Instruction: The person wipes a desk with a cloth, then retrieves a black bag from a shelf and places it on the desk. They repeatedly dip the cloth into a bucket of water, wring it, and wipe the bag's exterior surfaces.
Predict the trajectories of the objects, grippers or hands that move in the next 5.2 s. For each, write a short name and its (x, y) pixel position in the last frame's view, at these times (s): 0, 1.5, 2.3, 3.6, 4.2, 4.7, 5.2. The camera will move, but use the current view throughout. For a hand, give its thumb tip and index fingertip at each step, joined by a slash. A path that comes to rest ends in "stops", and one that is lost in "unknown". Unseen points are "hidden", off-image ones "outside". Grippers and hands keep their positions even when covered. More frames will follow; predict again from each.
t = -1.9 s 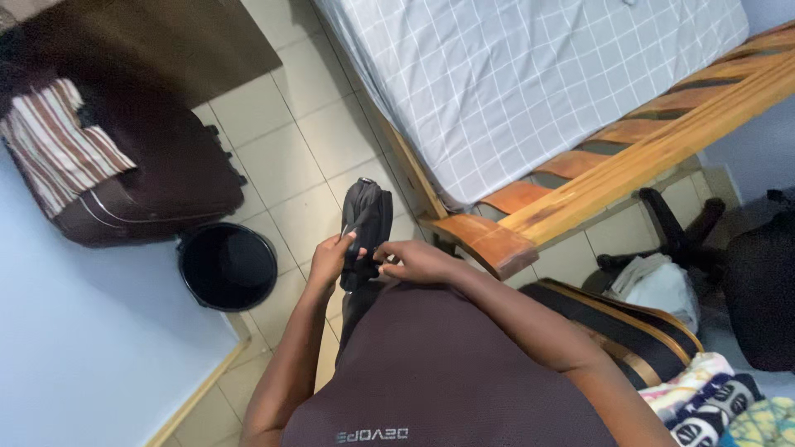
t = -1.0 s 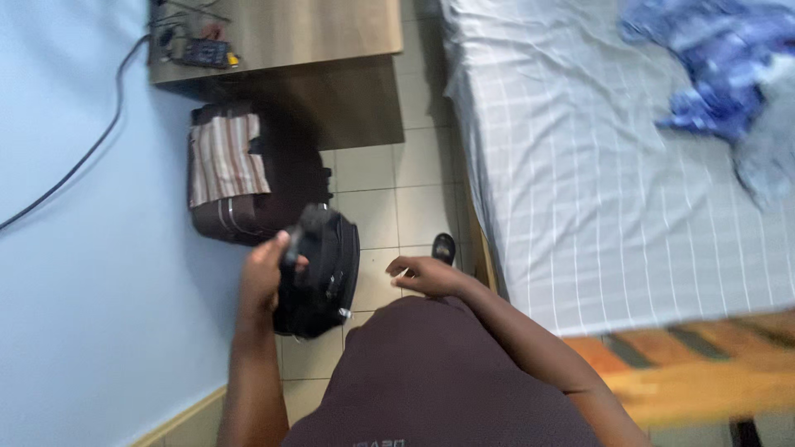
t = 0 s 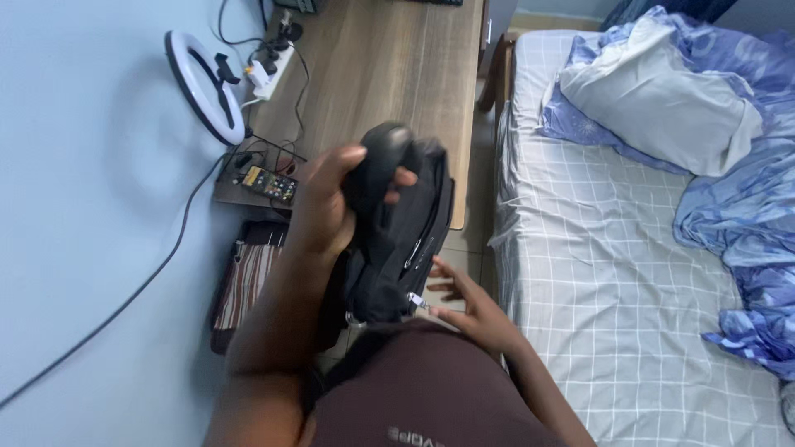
black laptop bag: (395, 230) (415, 72) (423, 86) (433, 82) (409, 104) (430, 130) (450, 135)
left hand: (359, 153)/(394, 157) (380, 31)/(388, 53) (418, 103)/(414, 99) (412, 85)/(413, 49) (343, 40)/(349, 37) (385, 108)/(396, 108) (360, 135)/(372, 136)
right hand: (429, 311)/(435, 256) (426, 169)/(416, 139) (432, 77)/(441, 72) (418, 88)/(431, 64) (485, 50)/(473, 60) (469, 106)/(463, 121) (479, 111)/(472, 123)

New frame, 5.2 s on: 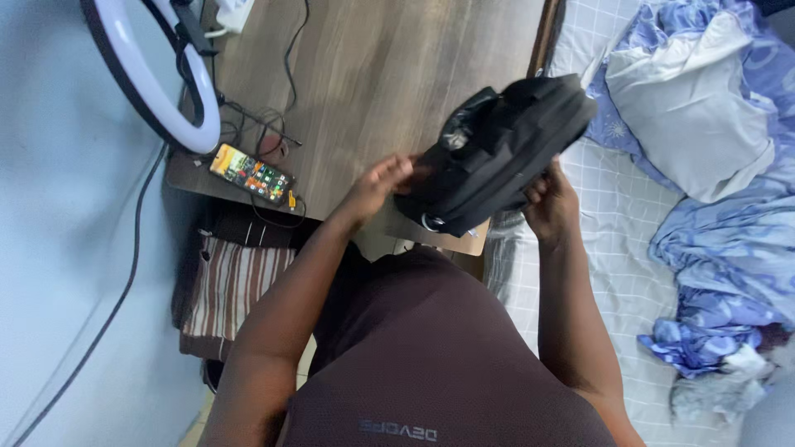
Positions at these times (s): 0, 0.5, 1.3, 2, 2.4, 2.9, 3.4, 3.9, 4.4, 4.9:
black laptop bag: (497, 151) (502, 142) (408, 139) (421, 142) (421, 142) (421, 142) (421, 142) (421, 142) hidden hidden
brown and white striped cloth: (236, 288) (236, 288) (236, 288) (236, 288) (236, 288) (236, 288) (236, 288) (236, 288) (218, 343) outside
left hand: (405, 169)/(415, 162) (400, 238)/(393, 192) (377, 188)/(363, 171) (374, 254)/(372, 246) (362, 359)/(362, 348) (318, 446)/(321, 432) (313, 395)/(312, 386) (309, 440)/(304, 428) outside outside
right hand: (557, 159)/(545, 173) (555, 145)/(535, 144) (499, 201)/(500, 195) (449, 232)/(441, 201) (436, 230)/(432, 208) (373, 415)/(358, 398) (331, 343)/(332, 332) (275, 302)/(259, 295) (245, 361)/(247, 358) outside

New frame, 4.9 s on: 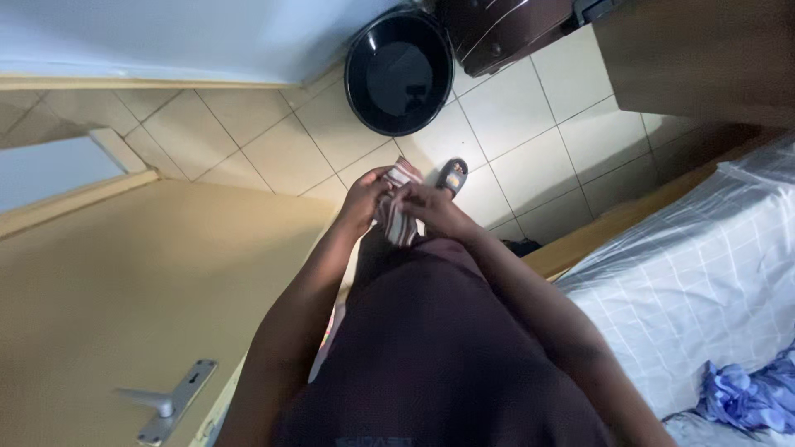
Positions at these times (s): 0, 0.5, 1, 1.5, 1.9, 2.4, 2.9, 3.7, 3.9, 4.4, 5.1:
brown and white striped cloth: (397, 206) (434, 198) (415, 109) (409, 104) (411, 92) (416, 96) (397, 107) (397, 111) (395, 103) (392, 96) (395, 92)
left hand: (391, 183)/(396, 170) (428, 196)/(426, 183) (394, 149)/(391, 139) (385, 152)/(389, 148) (387, 154)/(391, 151) (394, 156)/(397, 155) (393, 160)/(396, 157) (387, 109)/(392, 109) (389, 99)/(394, 102) (397, 86)/(391, 78) (392, 100)/(393, 95)
right hand: (404, 207)/(399, 204) (439, 189)/(437, 184) (417, 117)/(417, 108) (399, 110)/(402, 101) (416, 96)/(428, 83) (410, 100)/(416, 89) (395, 102)/(401, 94) (402, 111)/(397, 110) (402, 101)/(390, 101) (401, 95)/(384, 93) (399, 82)/(389, 89)

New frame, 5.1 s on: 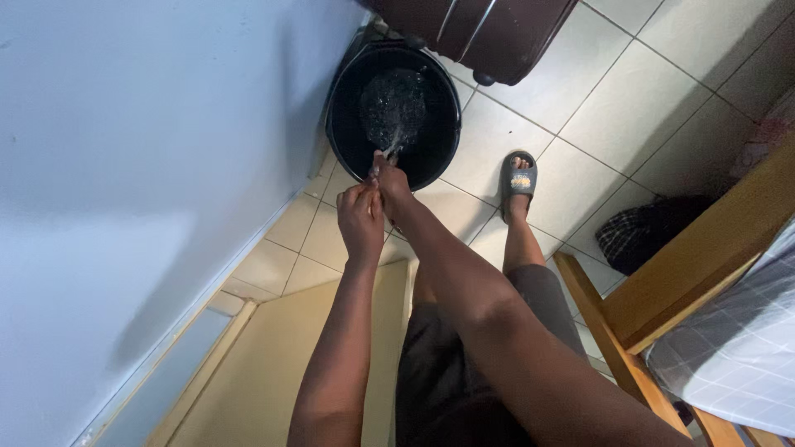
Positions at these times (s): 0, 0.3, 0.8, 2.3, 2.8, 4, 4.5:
brown and white striped cloth: (376, 178) (371, 182) (371, 197) (348, 212) (347, 224) (719, 293) outside
left hand: (377, 194)/(376, 184) (372, 198)/(370, 189) (375, 213)/(366, 197) (335, 298)/(334, 282) (329, 292)/(314, 276) (689, 306)/(668, 267) outside
right hand: (378, 152)/(371, 169) (371, 153)/(367, 176) (378, 168)/(357, 185) (335, 175)/(345, 206) (337, 206)/(339, 207) (785, 329)/(721, 268) outside

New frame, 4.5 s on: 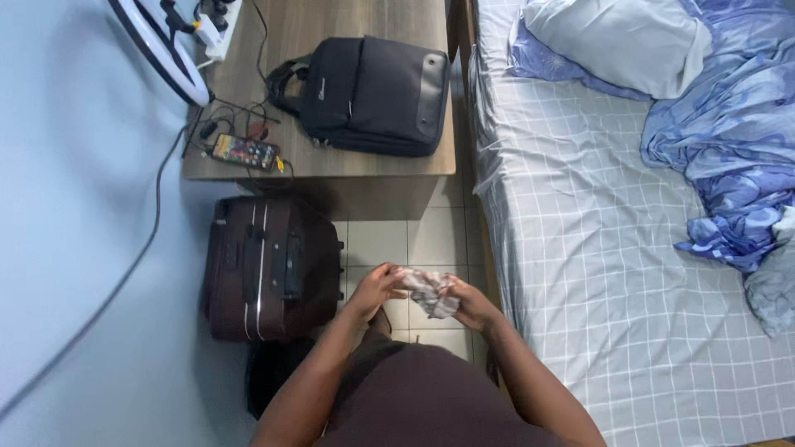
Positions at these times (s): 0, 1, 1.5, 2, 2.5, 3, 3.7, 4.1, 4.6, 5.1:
brown and white striped cloth: (430, 292) (405, 62) (402, 50) (393, 55) (463, 113) (405, 126) (388, 61) (418, 54) (431, 95) (422, 120)
left hand: (399, 274)/(405, 274) (385, 140)/(386, 113) (387, 140)/(385, 118) (385, 145)/(385, 118) (378, 127)/(381, 107) (360, 118)/(365, 88) (358, 122)/(364, 94) (358, 119)/(364, 89) stops
right hand: (444, 289)/(434, 278) (405, 101)/(395, 76) (413, 66)/(400, 50) (399, 75)/(388, 55) (468, 115)/(470, 110) (417, 154)/(402, 134) (386, 92)/(382, 67) (417, 71)/(414, 52) (430, 119)/(429, 91) (424, 146)/(419, 119)

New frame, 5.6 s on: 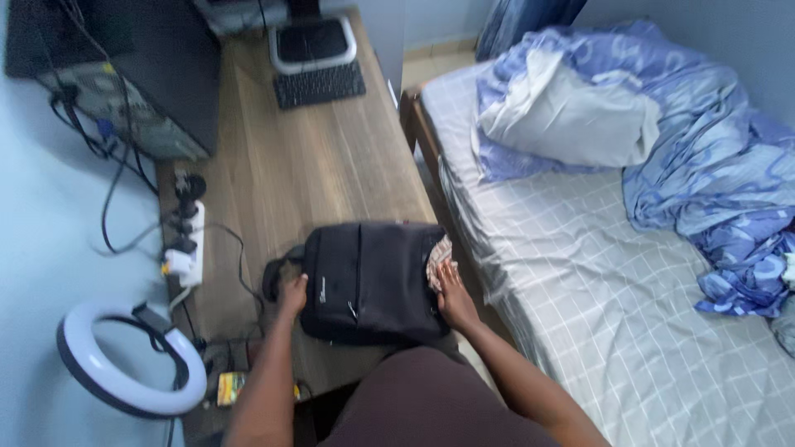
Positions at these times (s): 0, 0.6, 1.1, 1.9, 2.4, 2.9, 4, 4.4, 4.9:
black laptop bag: (375, 282) (385, 271) (390, 252) (424, 257) (427, 256) (442, 254) (435, 235) (449, 244) (445, 246)
brown and white striped cloth: (439, 261) (387, 243) (410, 211) (446, 236) (453, 188) (453, 176) (442, 259) (445, 178) (494, 281)
left hand: (313, 273)/(298, 277) (341, 247)/(329, 257) (386, 221)/(368, 232) (430, 227)/(417, 245) (441, 224)/(429, 242) (452, 231)/(440, 246) (430, 214)/(420, 234) (455, 214)/(443, 231) (455, 219)/(445, 236)
right hand: (443, 294)/(440, 264) (385, 284)/(385, 256) (403, 240)/(406, 211) (446, 269)/(444, 239) (457, 208)/(458, 179) (456, 178)/(445, 178) (447, 275)/(438, 256) (452, 201)/(453, 177) (507, 297)/(489, 290)

